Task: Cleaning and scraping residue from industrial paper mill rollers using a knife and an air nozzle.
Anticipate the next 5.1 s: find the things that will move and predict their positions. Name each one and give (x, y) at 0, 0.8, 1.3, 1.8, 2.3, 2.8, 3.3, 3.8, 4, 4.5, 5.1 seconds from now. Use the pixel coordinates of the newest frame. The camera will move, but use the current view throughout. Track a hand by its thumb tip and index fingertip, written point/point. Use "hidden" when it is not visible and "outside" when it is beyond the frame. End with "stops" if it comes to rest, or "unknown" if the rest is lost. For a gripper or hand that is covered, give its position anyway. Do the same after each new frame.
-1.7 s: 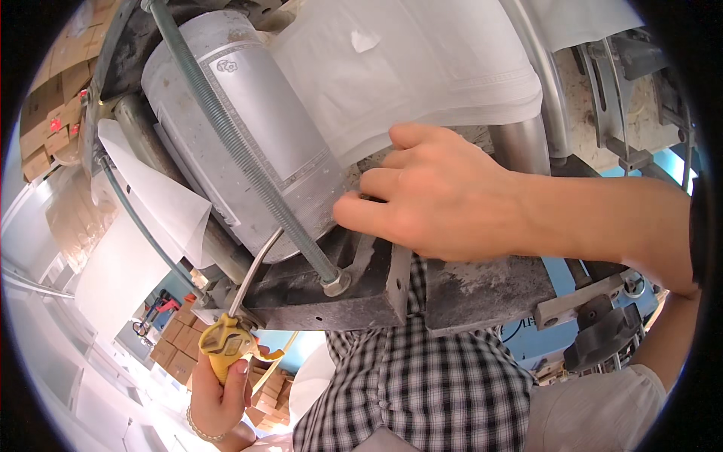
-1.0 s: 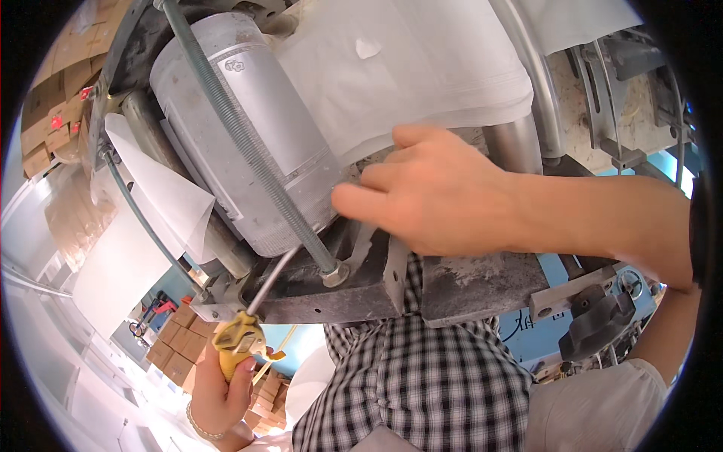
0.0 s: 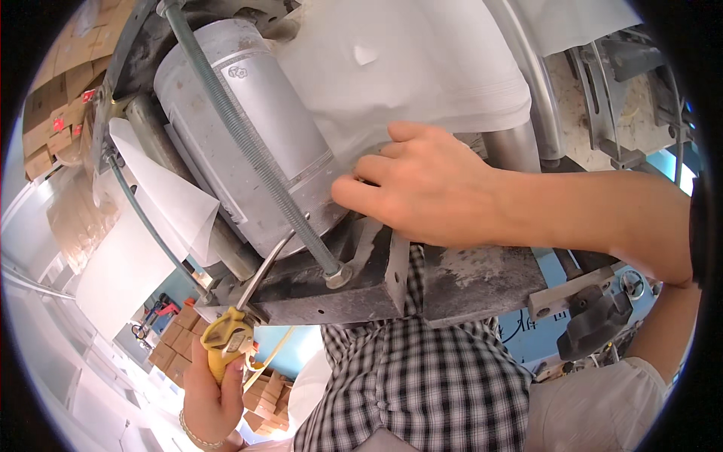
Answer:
right hand: (382, 208)/(361, 196) (393, 217)/(369, 205) (381, 207)/(356, 196) (387, 202)/(371, 194) (389, 195)/(374, 183) (385, 209)/(363, 195) (385, 214)/(364, 205) (387, 214)/(374, 201) stops

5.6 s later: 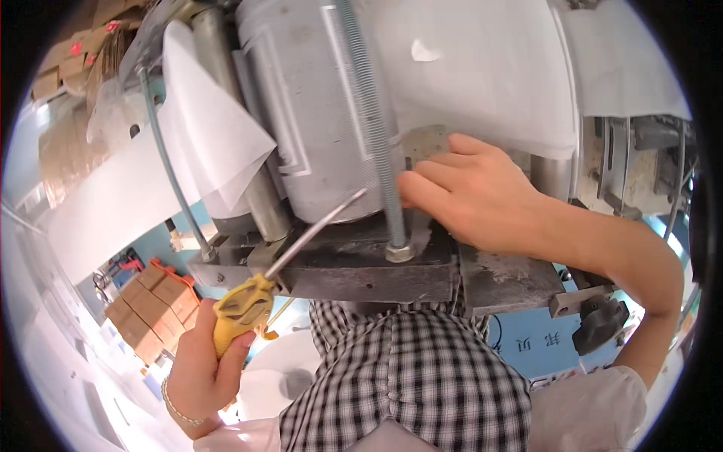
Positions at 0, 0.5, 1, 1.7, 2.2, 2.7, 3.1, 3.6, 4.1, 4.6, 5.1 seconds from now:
yellow air blow gun with metal nozzle: (244, 305) (275, 300) (275, 300) (249, 287) (249, 291) (260, 295) (271, 283) (272, 270) (199, 187) stops
black-handled utility knife: hidden (428, 186) (435, 178) (447, 122) (338, 178) (343, 173) (333, 143) (427, 179) (478, 39) (303, 1) (292, 5)
left hand: (246, 337)/(231, 318) (269, 335)/(253, 315) (268, 331)/(257, 311) (248, 323)/(232, 311) (247, 324)/(233, 309) (258, 327)/(246, 304) (264, 317)/(253, 294) (261, 310)/(242, 296) (208, 240)/(191, 236) (197, 225)/(189, 225) (208, 233)/(202, 221)
right hand: (431, 206)/(413, 190) (431, 200)/(427, 186) (403, 191)/(412, 178) (458, 139)/(452, 120) (361, 188)/(330, 161) (366, 184)/(346, 171) (369, 170)/(347, 153) (434, 186)/(420, 151) (481, 53)/(467, 18) (315, 2)/outside (297, 11)/(305, 2)

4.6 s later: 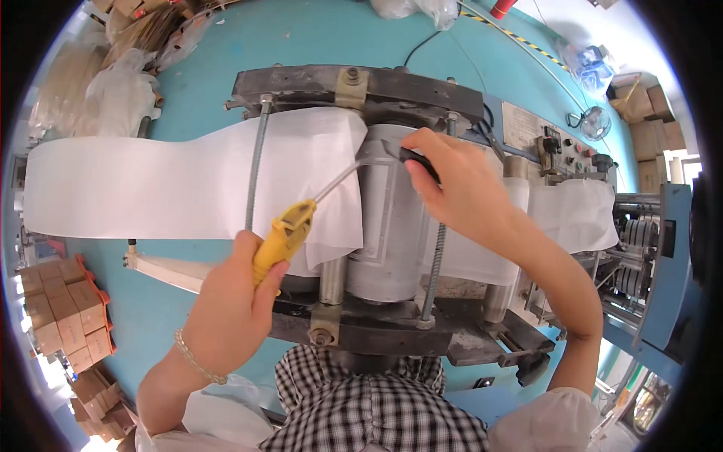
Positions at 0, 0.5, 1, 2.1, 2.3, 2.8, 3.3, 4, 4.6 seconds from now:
yellow air blow gun with metal nozzle: (288, 231) (290, 234) (292, 243) (295, 245) (296, 245) (294, 250) (255, 291) (286, 275) (315, 240)
black-handled utility knife: (411, 157) (395, 147) (400, 152) (396, 149) (402, 151) (402, 165) (506, 153) (467, 193) (430, 170)
left hand: (275, 264)/(259, 260) (282, 273)/(268, 262) (283, 279)/(274, 267) (286, 279)/(277, 269) (288, 279)/(278, 269) (285, 283)/(275, 272) (255, 312)/(261, 287) (294, 306)/(285, 292) (328, 269)/(311, 268)
right hand: (418, 163)/(416, 147) (398, 156)/(402, 150) (403, 153)/(411, 154) (403, 159)/(411, 154) (411, 164)/(414, 156) (410, 160)/(418, 151) (502, 163)/(505, 147) (476, 201)/(468, 197) (434, 177)/(427, 177)

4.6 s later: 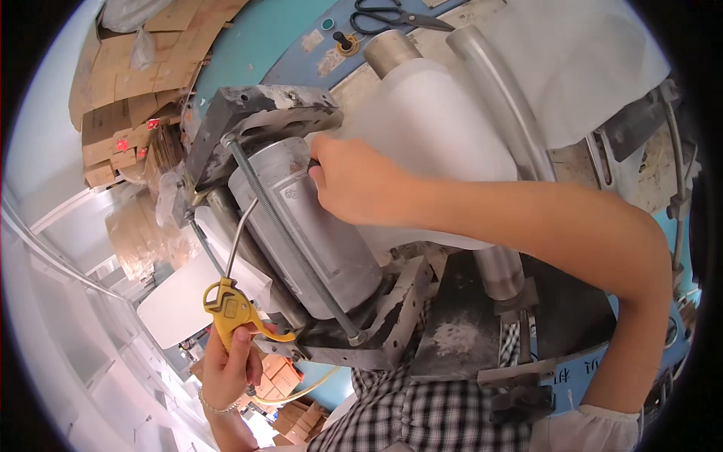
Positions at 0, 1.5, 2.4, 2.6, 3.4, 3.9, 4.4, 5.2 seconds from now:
yellow air blow gun with metal nozzle: (230, 308) (238, 302) (242, 294) (242, 296) (261, 361) (271, 362) (264, 379) (263, 356)
black-handled utility knife: (313, 163) (296, 153) (308, 157) (308, 156) (377, 243) (404, 247) (387, 258) hidden
left hand: (237, 326)/(248, 319) (246, 320)/(258, 315) (249, 314)/(260, 309) (249, 315)/(259, 308) (266, 379)/(269, 368) (278, 376)/(286, 365) (273, 391)/(283, 382) (270, 369)/(280, 359)
right hand: (317, 170)/(324, 165) (317, 170)/(309, 155) (308, 161)/(314, 160) (310, 161)/(316, 163) (389, 259)/(379, 244) (397, 254)/(395, 242) (401, 271)/(411, 276) (382, 270)/(384, 277)

